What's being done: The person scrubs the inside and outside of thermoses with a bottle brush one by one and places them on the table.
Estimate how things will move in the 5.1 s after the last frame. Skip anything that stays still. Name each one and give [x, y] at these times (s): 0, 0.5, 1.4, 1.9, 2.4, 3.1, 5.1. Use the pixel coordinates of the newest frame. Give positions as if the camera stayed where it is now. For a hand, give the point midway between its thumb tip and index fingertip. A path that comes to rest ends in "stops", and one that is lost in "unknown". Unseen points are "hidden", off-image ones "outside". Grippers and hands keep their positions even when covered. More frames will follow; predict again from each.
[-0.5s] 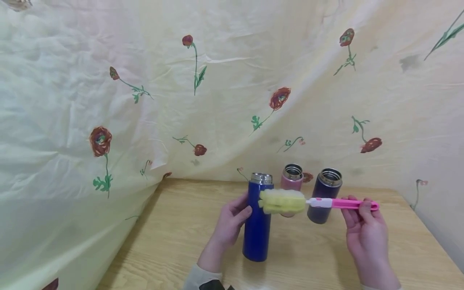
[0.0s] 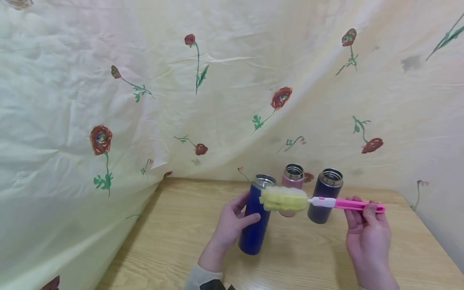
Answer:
pink-handled yellow sponge bottle brush: [320, 201] [323, 199] [309, 212] [297, 232] [307, 219] [323, 199] [314, 212]
left hand: [265, 202] [267, 202] [256, 194] [252, 191] [254, 192] [264, 199] [261, 196]
right hand: [378, 202] [381, 204] [363, 201] [342, 203] [356, 200] [380, 202] [364, 200]

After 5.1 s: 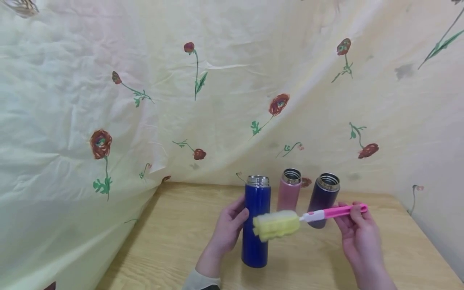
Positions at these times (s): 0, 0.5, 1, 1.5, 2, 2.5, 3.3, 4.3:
pink-handled yellow sponge bottle brush: [311, 216] [317, 209] [321, 205] [316, 207] [299, 233] [319, 205] [324, 202] hidden
left hand: [258, 201] [263, 207] [264, 205] [262, 203] [253, 198] [268, 208] [268, 208] unknown
right hand: [361, 205] [374, 206] [381, 209] [371, 206] [347, 205] [376, 208] [378, 209] unknown

